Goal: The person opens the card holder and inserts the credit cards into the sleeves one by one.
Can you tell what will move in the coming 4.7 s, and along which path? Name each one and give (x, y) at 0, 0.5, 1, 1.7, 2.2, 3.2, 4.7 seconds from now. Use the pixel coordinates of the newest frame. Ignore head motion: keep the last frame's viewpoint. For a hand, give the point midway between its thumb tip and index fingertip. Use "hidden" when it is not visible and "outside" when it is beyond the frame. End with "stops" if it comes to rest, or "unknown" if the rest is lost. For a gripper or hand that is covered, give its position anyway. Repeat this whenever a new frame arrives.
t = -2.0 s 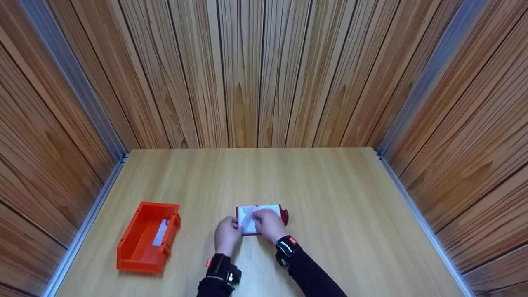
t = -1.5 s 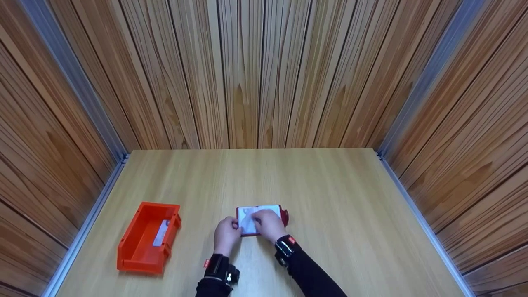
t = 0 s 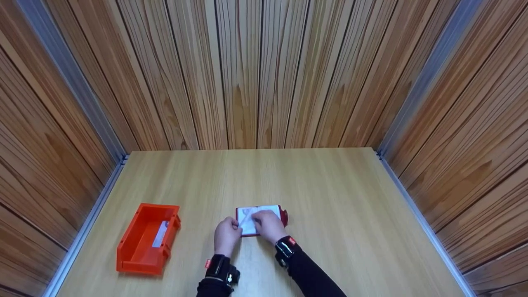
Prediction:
left hand: (243, 228) (243, 228) (242, 228) (243, 228) (242, 228) (239, 226) (181, 207)
right hand: (258, 220) (260, 218) (270, 214) (280, 218) stops

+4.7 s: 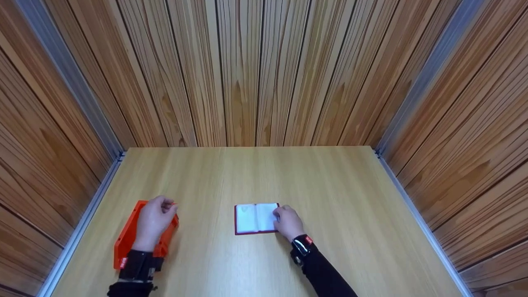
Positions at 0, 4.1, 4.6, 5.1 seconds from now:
left hand: (179, 205) (160, 239) unknown

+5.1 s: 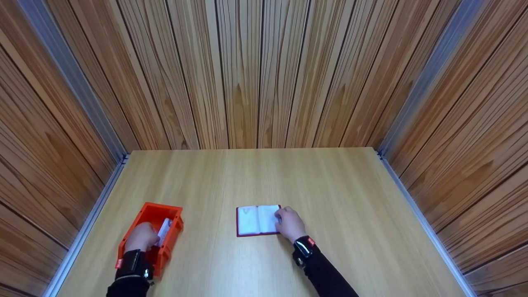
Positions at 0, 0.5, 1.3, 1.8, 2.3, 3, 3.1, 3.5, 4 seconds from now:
white credit card with emblem: (163, 232) (164, 225) (169, 210) (194, 207) (215, 210) (239, 217) (242, 218) (250, 221) (255, 222)
left hand: (161, 240) (159, 232) (161, 216) (187, 213) (208, 216) (234, 224) (237, 226) (245, 228) (251, 230)
right hand: (281, 221) (281, 221) (281, 221) (281, 221) (281, 221) (276, 218) (274, 217) (265, 216) (264, 218)

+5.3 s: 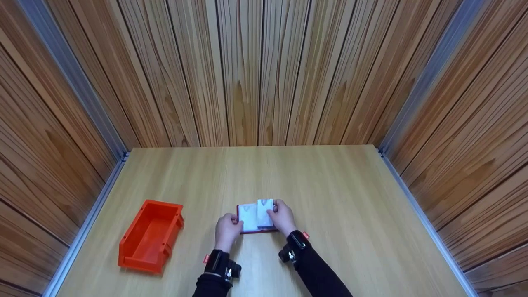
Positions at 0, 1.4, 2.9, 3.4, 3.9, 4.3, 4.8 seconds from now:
white credit card with emblem: (266, 213) (264, 215) (259, 214) (258, 215) (254, 217) (250, 217) (249, 218)
right hand: (274, 208) (272, 210) (268, 208) (267, 210) (263, 212) stops

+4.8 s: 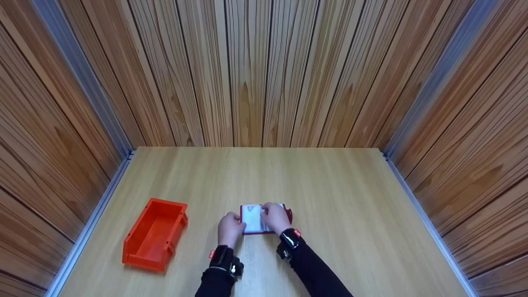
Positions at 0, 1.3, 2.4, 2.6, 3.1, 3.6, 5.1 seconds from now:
red card holder with clear sleeves: (263, 219) (264, 218) (264, 219) (264, 218) (265, 218) (271, 217) (274, 216)
left hand: (246, 222) (246, 222) (245, 223) (244, 222) (248, 219) (262, 213) (277, 226)
right hand: (267, 212) (297, 211) (302, 216) stops

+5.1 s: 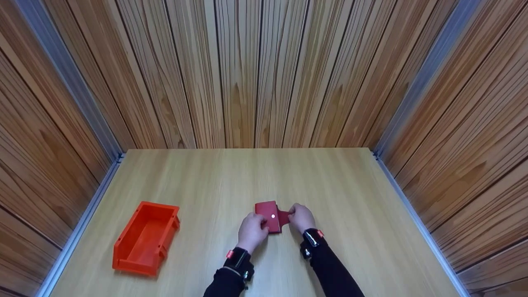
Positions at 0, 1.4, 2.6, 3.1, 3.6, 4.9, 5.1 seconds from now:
right hand: (295, 216) (283, 216) (278, 218) (279, 216) (281, 216) stops

